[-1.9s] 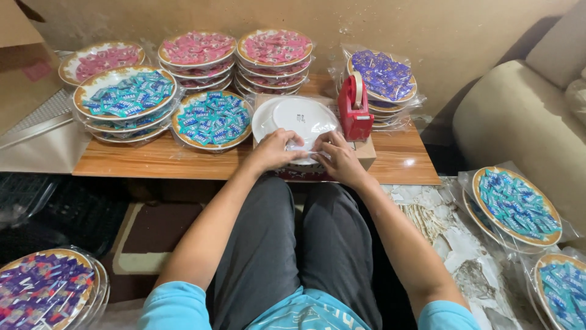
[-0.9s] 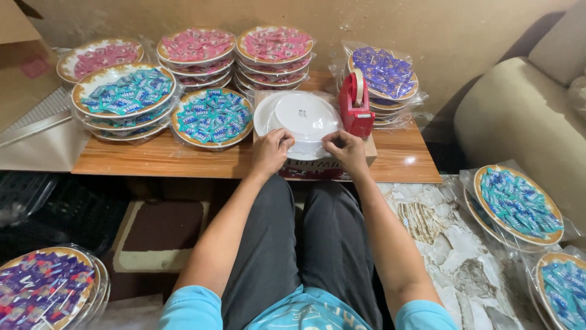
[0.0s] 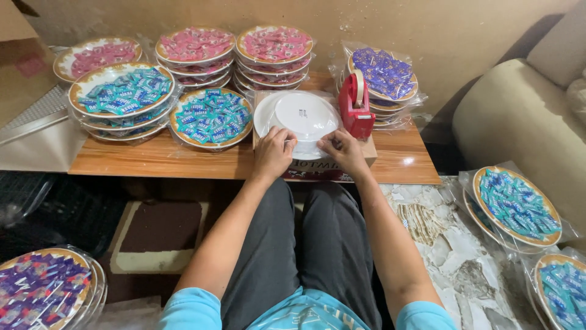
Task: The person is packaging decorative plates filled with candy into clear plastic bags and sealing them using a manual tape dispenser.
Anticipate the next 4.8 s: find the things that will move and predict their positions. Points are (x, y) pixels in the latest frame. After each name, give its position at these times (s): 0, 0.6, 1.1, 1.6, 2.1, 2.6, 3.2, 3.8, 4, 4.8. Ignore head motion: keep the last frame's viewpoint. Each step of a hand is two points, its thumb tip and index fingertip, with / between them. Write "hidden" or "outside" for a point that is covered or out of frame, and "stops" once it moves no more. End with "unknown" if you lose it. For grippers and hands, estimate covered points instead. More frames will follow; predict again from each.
left hand: (296, 140)/(293, 139) (307, 138)/(302, 130) (309, 136)/(303, 130) stops
right hand: (318, 143)/(323, 140) (321, 140)/(325, 139) (315, 139)/(322, 136) (366, 113)/(370, 111) (367, 107)/(370, 113) (366, 109)/(370, 113) (367, 117)/(372, 118) (367, 120)/(370, 121) (366, 121)/(368, 123) (370, 126)/(368, 128)

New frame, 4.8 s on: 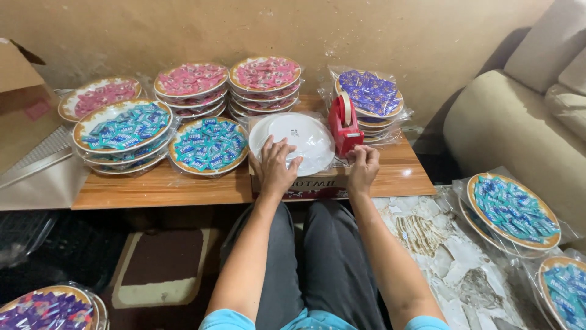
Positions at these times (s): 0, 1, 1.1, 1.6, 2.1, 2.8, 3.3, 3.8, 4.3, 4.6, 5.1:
white plate in clear plastic bag: (292, 143) (289, 143) (290, 143) (290, 143) (289, 143) (285, 146) (286, 148) (279, 147) stops
left hand: (301, 156)/(296, 150) (298, 157)/(296, 150) (298, 157)/(296, 150) (297, 158)/(296, 151) (298, 159)/(295, 150) (284, 150)/(277, 151) (271, 150)/(259, 133) (279, 153)/(260, 135) (269, 151)/(264, 126) (272, 148)/(253, 127) (277, 151)/(265, 132)
right hand: (358, 145)/(356, 147) (309, 159)/(308, 156) (306, 160)/(306, 156) (304, 160)/(305, 150) (310, 164)/(303, 151) (311, 171)/(322, 149) (314, 169)/(318, 152) (312, 170)/(318, 155) (313, 170)/(319, 154) (313, 169)/(321, 152) (312, 169)/(318, 162)

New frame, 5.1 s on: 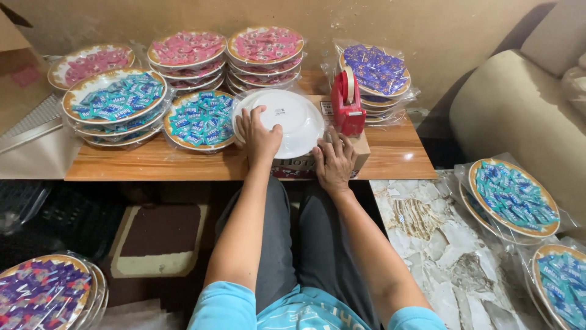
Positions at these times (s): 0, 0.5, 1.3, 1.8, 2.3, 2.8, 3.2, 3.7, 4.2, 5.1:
white plate in clear plastic bag: (279, 123) (290, 118) stops
left hand: (278, 129)/(265, 108) (275, 118)/(275, 101) (273, 130)/(279, 118) (296, 149)/(293, 149) (292, 137)/(290, 133) (297, 145)/(298, 138) (293, 137)/(290, 141) (295, 137)/(289, 125) stops
right hand: (313, 149)/(319, 141) (305, 164)/(311, 149) (299, 163)/(298, 157) (311, 148)/(309, 147) (305, 141)/(309, 136) (307, 147)/(305, 137) (306, 143)/(308, 141) (305, 141)/(313, 142) (305, 140)/(313, 140) (361, 109)/(364, 108)

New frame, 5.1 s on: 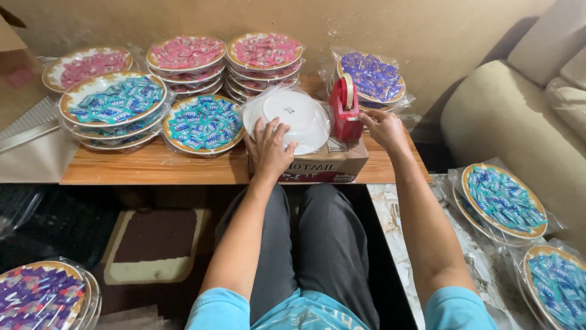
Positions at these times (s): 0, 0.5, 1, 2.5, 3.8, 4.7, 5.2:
right hand: (358, 114)/(361, 113) (356, 111)/(360, 115) (357, 121)/(358, 123) (303, 144)/(313, 126) (300, 147)/(303, 130) (301, 145)/(300, 140) (310, 143)/(310, 131)

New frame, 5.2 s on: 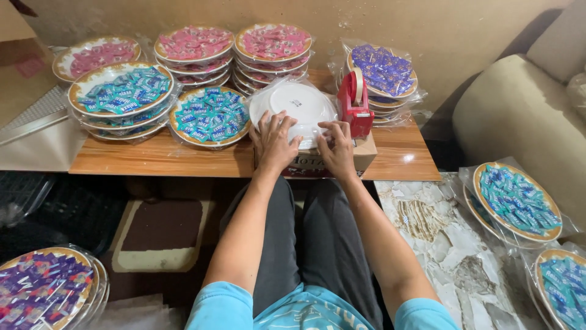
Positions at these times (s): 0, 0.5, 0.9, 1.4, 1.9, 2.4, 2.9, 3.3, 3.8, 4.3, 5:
left hand: (301, 139)/(295, 124) (300, 138)/(296, 123) (302, 137)/(297, 125) (293, 130)/(286, 131) (284, 125)/(278, 127) (273, 116)/(264, 105) (268, 119)/(260, 109) (276, 113)/(252, 99) (275, 116)/(264, 101) (281, 116)/(282, 107) (295, 161)/(299, 149)
right hand: (318, 137)/(319, 124) (319, 144)/(311, 131) (328, 146)/(325, 131) (325, 142)/(330, 128) (330, 145)/(333, 135) (326, 153)/(332, 140) (331, 153)/(340, 134) (331, 154)/(340, 135) (330, 154)/(338, 134) (328, 153)/(338, 136) (318, 157)/(310, 141)

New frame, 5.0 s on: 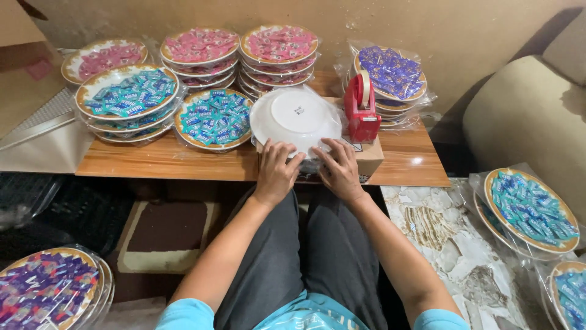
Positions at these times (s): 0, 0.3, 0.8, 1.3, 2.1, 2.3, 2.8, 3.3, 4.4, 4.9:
left hand: (298, 167)/(302, 155) (301, 156)/(298, 155) (302, 153)/(299, 155) (300, 143)/(296, 142) (300, 147)/(298, 146) (302, 146)/(292, 148) (297, 145)/(290, 126) (303, 143)/(297, 128) (308, 141)/(301, 127) (308, 141)/(301, 127)
right hand: (321, 163)/(313, 147) (315, 161)/(311, 155) (308, 165)/(308, 150) (308, 145)/(316, 139) (309, 153)/(309, 149) (309, 150)/(314, 148) (309, 146)/(319, 147) (313, 143)/(323, 143) (372, 112)/(376, 116) (372, 121)/(375, 124)

